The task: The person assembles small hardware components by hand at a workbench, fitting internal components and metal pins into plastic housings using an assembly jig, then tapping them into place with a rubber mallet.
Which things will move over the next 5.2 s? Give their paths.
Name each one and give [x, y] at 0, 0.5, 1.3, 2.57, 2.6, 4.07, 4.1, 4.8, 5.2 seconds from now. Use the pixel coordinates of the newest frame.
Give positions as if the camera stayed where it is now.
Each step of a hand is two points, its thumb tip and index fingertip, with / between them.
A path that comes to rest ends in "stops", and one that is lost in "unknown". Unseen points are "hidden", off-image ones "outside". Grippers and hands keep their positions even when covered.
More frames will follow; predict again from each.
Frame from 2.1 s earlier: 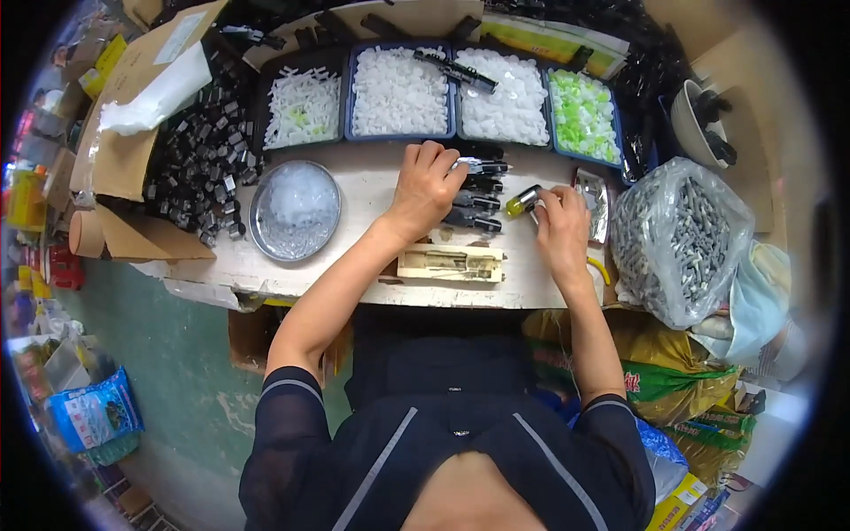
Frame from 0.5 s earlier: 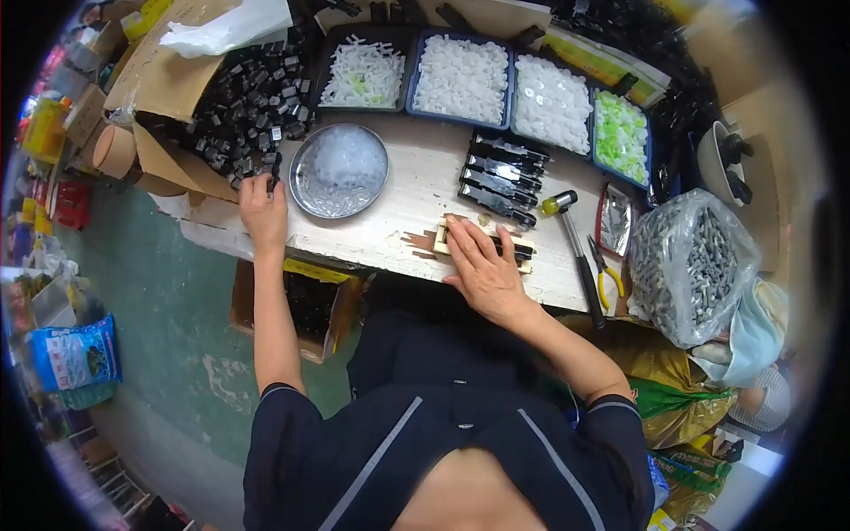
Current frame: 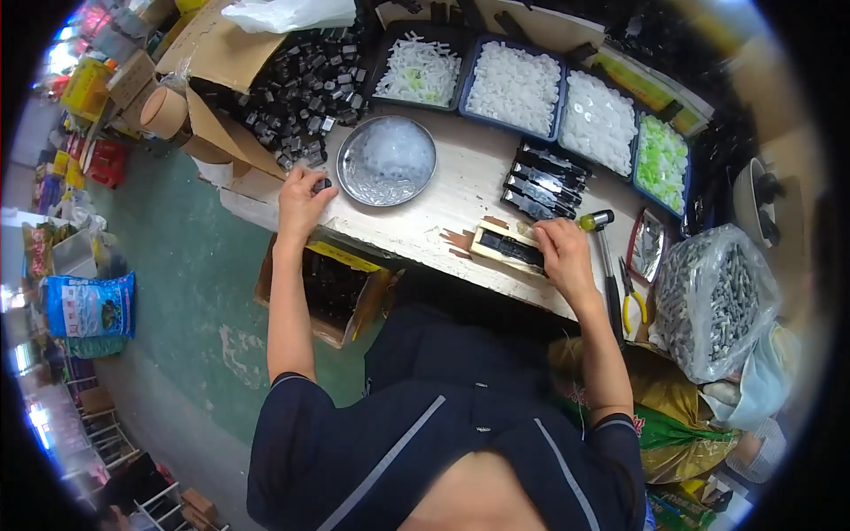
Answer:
black open plastic housing: [514, 250] [522, 250] [529, 252] [540, 250] stops
small black and silver block: [320, 186] [453, 222] [484, 238] stops
left hand: [331, 189]/[324, 176] [450, 218]/[455, 206] [482, 231]/[483, 228] [516, 91]/[515, 75] [515, 90]/[515, 75] [520, 261]/[528, 228] [520, 262]/[528, 229] unknown
right hand: [537, 234]/[537, 230] [547, 240]/[547, 237] [548, 252]/[547, 247] [645, 250]/[645, 246] [645, 250]/[645, 246] [547, 248]/[545, 241] [545, 248]/[543, 241] [538, 253]/[538, 247] [531, 254]/[530, 248]

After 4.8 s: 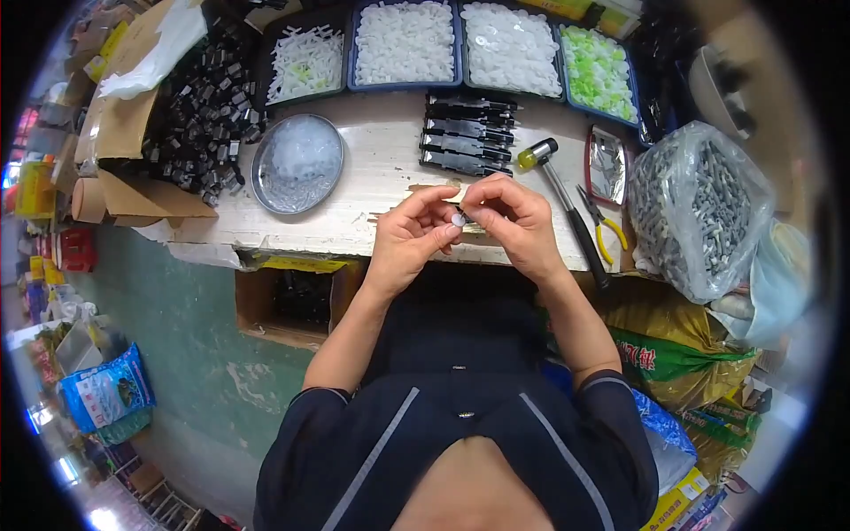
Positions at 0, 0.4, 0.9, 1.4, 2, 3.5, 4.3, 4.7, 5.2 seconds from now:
white plastic disc gear: hidden hidden hidden hidden hidden hidden [480, 218] [458, 213] [450, 211]
thin metal pin: hidden hidden hidden hidden hidden hidden [481, 212] [459, 210] hidden
right hand: [471, 212]/[468, 206] [464, 215]/[461, 209] [459, 212]/[461, 205] [452, 211]/[453, 206] [453, 211]/[447, 203] [609, 167]/[608, 157] [485, 202]/[478, 192] [470, 218]/[470, 208] [461, 223]/[462, 217]

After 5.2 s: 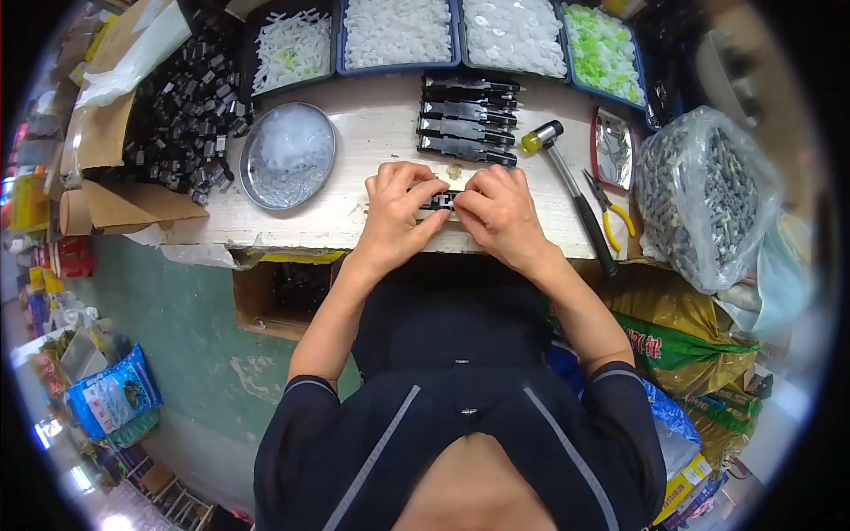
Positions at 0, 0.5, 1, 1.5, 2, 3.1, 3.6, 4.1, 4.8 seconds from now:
green plastic gear: hidden hidden hidden hidden [597, 87] [474, 206] [467, 206] [465, 196] hidden
left hand: [441, 215]/[444, 189] [445, 210]/[445, 192] [571, 100]/[562, 88] [596, 83]/[590, 67] [588, 96]/[581, 83] [460, 209]/[460, 198] [453, 210]/[455, 201] [441, 201]/[440, 193] [450, 209]/[447, 204]
right hand: [463, 211]/[463, 205] [471, 208]/[464, 197] [607, 168]/[610, 157] [601, 153]/[601, 149] [605, 156]/[605, 150] [482, 193]/[475, 194] [472, 196]/[466, 192] [477, 201]/[480, 194] [474, 208]/[470, 203]

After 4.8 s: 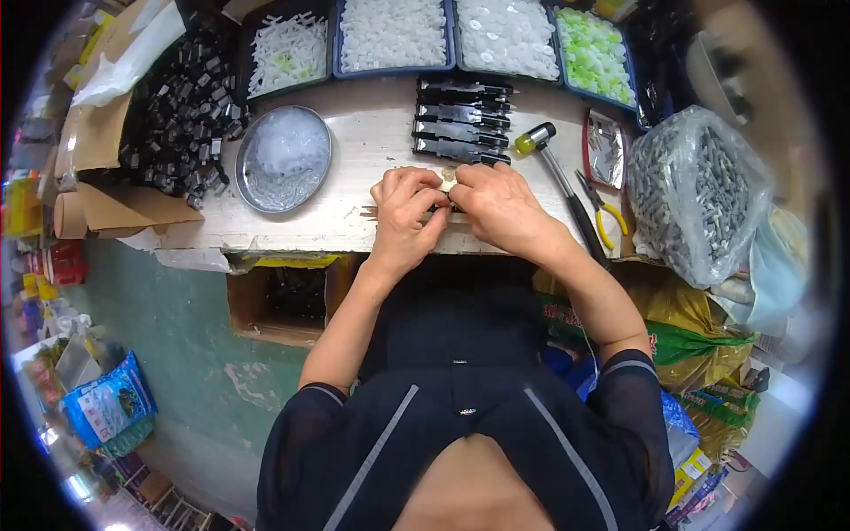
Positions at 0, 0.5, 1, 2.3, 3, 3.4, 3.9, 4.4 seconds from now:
gray plastic cylinder: hidden hidden hidden hidden hidden [594, 175] [441, 183] [436, 187]
white plastic plunger: hidden hidden hidden [262, 70] [275, 136] [285, 173] [395, 182] [412, 189]
left hand: [445, 210]/[443, 205] [453, 209]/[454, 201] [363, 103]/[352, 94] [259, 81]/[263, 72] [289, 171]/[288, 164] [293, 178]/[293, 170] [384, 192]/[381, 176] [409, 201]/[406, 184]
right hand: [469, 209]/[465, 204] [718, 175]/[719, 168] [709, 187]/[715, 186] [727, 205]/[728, 202] [731, 196]/[737, 187] [596, 187]/[599, 168] [456, 193]/[451, 175] [461, 191]/[453, 179]

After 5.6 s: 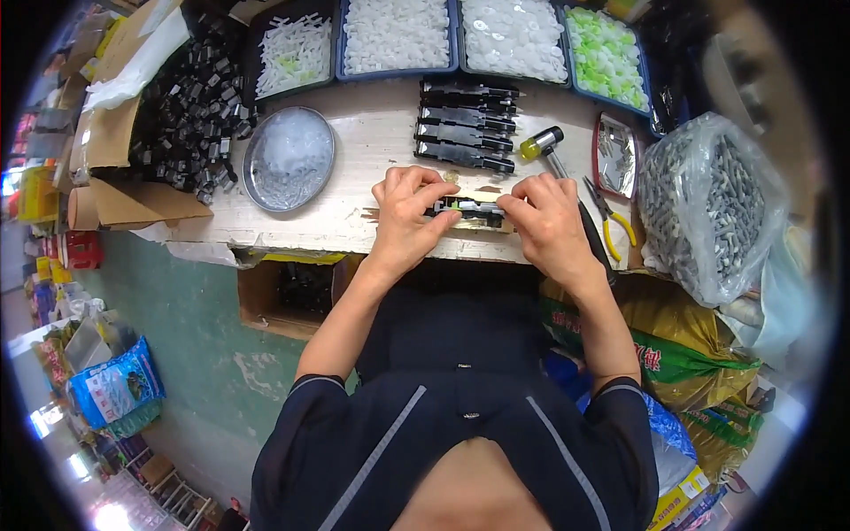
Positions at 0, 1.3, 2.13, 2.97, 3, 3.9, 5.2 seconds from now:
left hand: [455, 217]/[455, 192] [455, 217]/[455, 192] [455, 215]/[451, 209] [454, 214]/[450, 213] [455, 214]/[450, 213] [447, 224]/[443, 220] [412, 219]/[429, 198]
right hand: [520, 216]/[507, 203] [507, 216]/[498, 206] [512, 217]/[499, 208] [516, 223]/[497, 211] [516, 224]/[498, 212] [658, 87]/[660, 88] [555, 207]/[561, 198]

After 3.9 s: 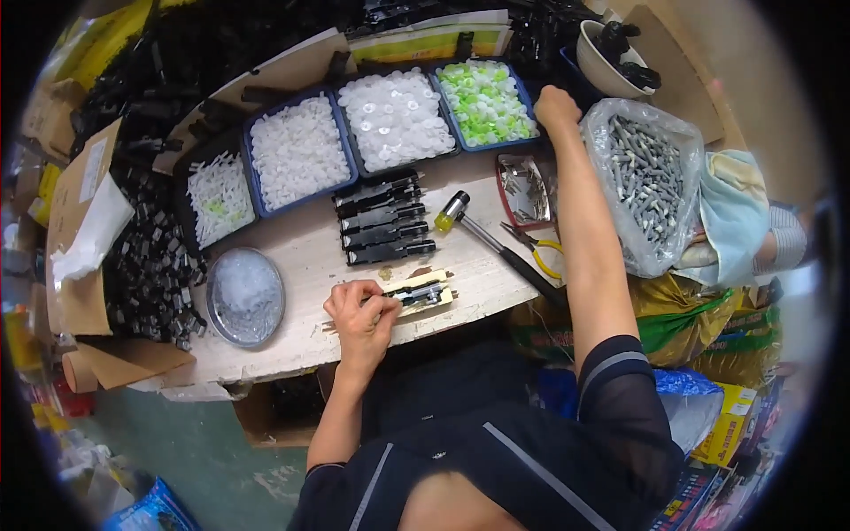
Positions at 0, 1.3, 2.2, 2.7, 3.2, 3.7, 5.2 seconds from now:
yellow-faced rubber mallet: [497, 247] [492, 246] [494, 242] [495, 246] [492, 307] [486, 308] [430, 273]
left hand: [396, 308]/[392, 307] [365, 315]/[372, 294] [364, 308]/[374, 294] [364, 313]/[396, 293] [365, 312]/[400, 292] [367, 313]/[400, 291] [417, 325]/[419, 308]
right hand: [545, 99]/[549, 98] [483, 260]/[486, 249] [482, 236]/[479, 214] [492, 238]/[481, 219] [469, 302]/[454, 277] [468, 305]/[455, 284] [400, 261]/[396, 254]

